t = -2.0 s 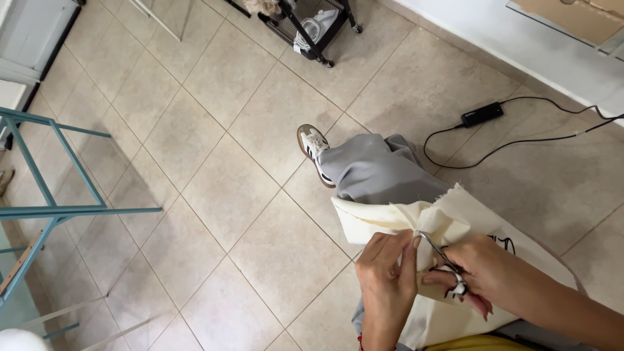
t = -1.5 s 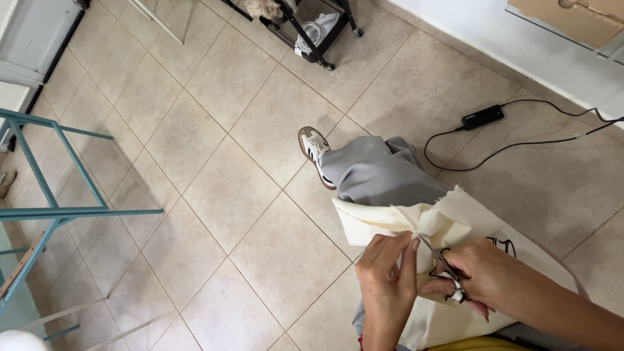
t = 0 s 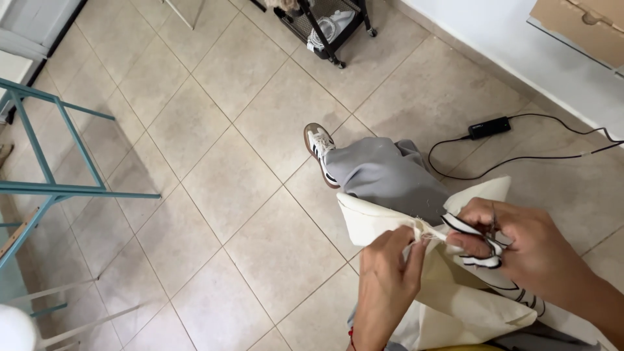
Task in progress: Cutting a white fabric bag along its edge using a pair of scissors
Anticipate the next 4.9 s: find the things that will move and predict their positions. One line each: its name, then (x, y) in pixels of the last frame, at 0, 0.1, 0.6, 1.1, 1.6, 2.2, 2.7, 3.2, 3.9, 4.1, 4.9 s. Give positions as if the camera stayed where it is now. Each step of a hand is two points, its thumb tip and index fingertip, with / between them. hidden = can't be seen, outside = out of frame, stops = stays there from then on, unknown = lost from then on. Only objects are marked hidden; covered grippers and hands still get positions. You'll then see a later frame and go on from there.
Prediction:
white fabric bag: (444, 268) (444, 267) (451, 241) (451, 240) (452, 244) (454, 243) (454, 277) (443, 283) (433, 292) (433, 294) (434, 267)
black and white scissors: (483, 244) (490, 228) (457, 294) (456, 285) (481, 283) (463, 289) (508, 269) (504, 282) (464, 269) (467, 278) (537, 313)
left hand: (421, 240)/(411, 255) (417, 237)/(402, 263) (425, 246)/(411, 271) (430, 253)/(429, 265) (425, 252)/(423, 268) (422, 260)/(422, 278) (438, 268)/(426, 284) (419, 283)/(406, 314) (399, 273)/(384, 304) (438, 283)/(413, 270) (427, 280)/(428, 282)
right hand: (453, 237)/(480, 241) (461, 237)/(470, 227) (433, 318)/(454, 294) (464, 299)/(457, 287) (442, 304)/(461, 296) (451, 308)/(460, 307) (454, 268)/(425, 221) (465, 266)/(482, 269) (437, 263)/(445, 265) (466, 272)/(445, 274) (474, 311)/(513, 330)

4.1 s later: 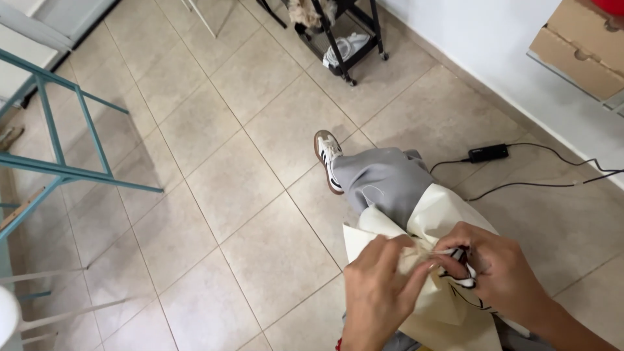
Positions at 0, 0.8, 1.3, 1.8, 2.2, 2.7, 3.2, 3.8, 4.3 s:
white fabric bag: (429, 273) (431, 253) (434, 248) (431, 253) (429, 262) (429, 254) (432, 247) stops
black and white scissors: (460, 263) (522, 298) (460, 305) (498, 284) (477, 251) (481, 248) (454, 300) (456, 296) (466, 302)
left hand: (434, 259)/(413, 247) (424, 263)/(424, 267) (426, 267)/(430, 261) (424, 266)/(428, 266) (413, 262)/(417, 263) (426, 257)/(427, 253) (417, 257)/(419, 255) (416, 259)/(422, 256) (421, 263)/(427, 258)
right hand: (460, 260)/(441, 258) (465, 294)/(499, 316) (440, 324)/(467, 313) (457, 276)/(445, 242) (478, 251)/(452, 251) (453, 241)/(459, 216) (432, 325)/(457, 302) (429, 316)/(449, 319) (437, 328)/(456, 334)

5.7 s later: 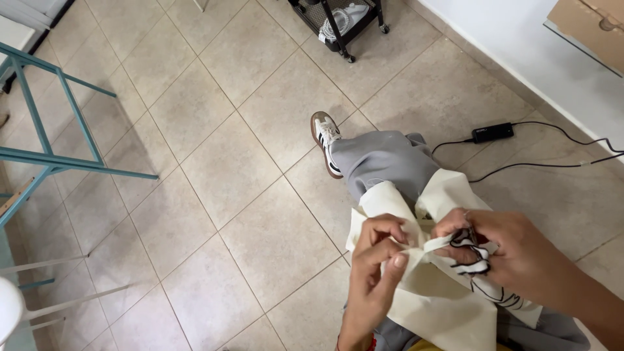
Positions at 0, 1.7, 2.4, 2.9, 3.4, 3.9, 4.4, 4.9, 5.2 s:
white fabric bag: (434, 265) (437, 233) (431, 259) (426, 256) (427, 231) (436, 224) (438, 230) stops
black and white scissors: (470, 250) (586, 312) (485, 292) (506, 281) (495, 226) (474, 298) (465, 298) (471, 297) (471, 295)
left hand: (407, 255)/(413, 262) (362, 312)/(372, 289) (465, 321)/(433, 301) (440, 283)/(425, 284) (446, 247)/(449, 246) (437, 239)/(442, 247) (440, 248)/(445, 254) (443, 253)/(448, 256) (443, 252)/(447, 258)
right hand: (446, 255)/(447, 250) (570, 321)/(557, 278) (480, 292)/(480, 289) (523, 299)/(491, 277) (500, 234)/(478, 207) (455, 310)/(471, 273) (447, 300)/(463, 285) (446, 308)/(459, 298) (447, 309)/(457, 310)

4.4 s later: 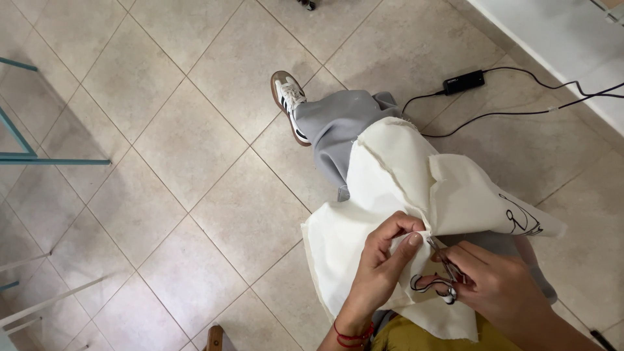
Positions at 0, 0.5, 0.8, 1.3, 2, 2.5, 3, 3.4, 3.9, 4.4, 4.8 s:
black and white scissors: (445, 277) (451, 275) (450, 275) (457, 239) (461, 229) (442, 284) (443, 273) (447, 277) (465, 243) (468, 231) (455, 286)
left hand: (418, 233)/(423, 238) (421, 238)/(426, 240) (422, 238)/(426, 243) (416, 241)/(421, 245) (428, 243)/(414, 240) (417, 241)/(422, 242) (423, 247)/(428, 241) (420, 245)/(426, 245) (418, 246)/(428, 248) (415, 242)/(407, 235) (414, 238)/(421, 237)
right hand: (426, 280)/(443, 263) (426, 289)/(438, 277) (426, 293)/(436, 291) (433, 244)/(429, 222) (432, 231)/(455, 235) (416, 292)/(455, 276) (419, 279)/(445, 267) (417, 290)/(451, 283) (437, 247)/(443, 231) (455, 227)/(435, 233) (426, 286)/(446, 273)

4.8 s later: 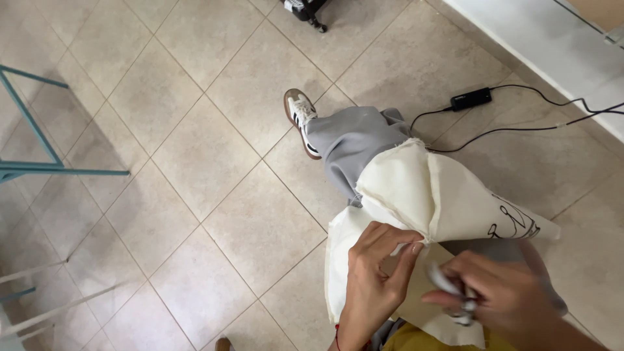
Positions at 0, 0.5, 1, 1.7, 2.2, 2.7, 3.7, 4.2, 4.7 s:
white fabric bag: (421, 222) (425, 229) (423, 228) (417, 230) (417, 229) (418, 230) (415, 228) (411, 231) (417, 229)
black and white scissors: (458, 292) (442, 281) (443, 280) (470, 247) (441, 295) (437, 285) (454, 252) (461, 244) (448, 294)
left hand: (417, 244)/(424, 243) (420, 250)/(427, 249) (421, 253)/(428, 254) (397, 252)/(400, 253) (407, 249)/(411, 252) (407, 253)/(413, 256) (403, 254)/(406, 257) (395, 250)/(400, 250) (404, 249)/(410, 247)
right hand: (430, 292)/(450, 280) (416, 288)/(450, 283) (422, 283)/(448, 285) (434, 243)/(438, 246) (413, 314)/(444, 289) (409, 307)/(439, 288) (420, 249)/(420, 247) (428, 243)/(434, 245) (416, 305)/(445, 289)

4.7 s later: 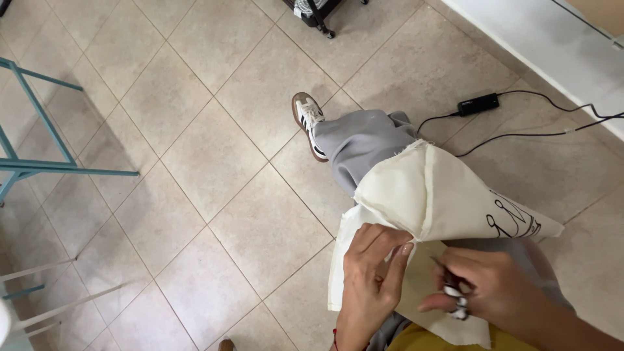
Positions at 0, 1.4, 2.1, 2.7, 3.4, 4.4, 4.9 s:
white fabric bag: (421, 224) (420, 227) (412, 229) (410, 228) (417, 231) (411, 234) (399, 229)
black and white scissors: (451, 291) (436, 295) (456, 298) (451, 255) (434, 296) (433, 293) (430, 264)
left hand: (408, 243)/(414, 242) (399, 257)/(407, 257) (379, 256)/(389, 260) (410, 262)/(404, 254) (397, 257)/(404, 258) (390, 262)/(399, 264) (372, 270)/(383, 265)
right hand: (420, 302)/(449, 285) (406, 314)/(435, 316) (421, 293)/(425, 274) (445, 242)/(419, 245) (410, 310)/(437, 301) (405, 309)/(436, 303) (398, 263)/(396, 254)

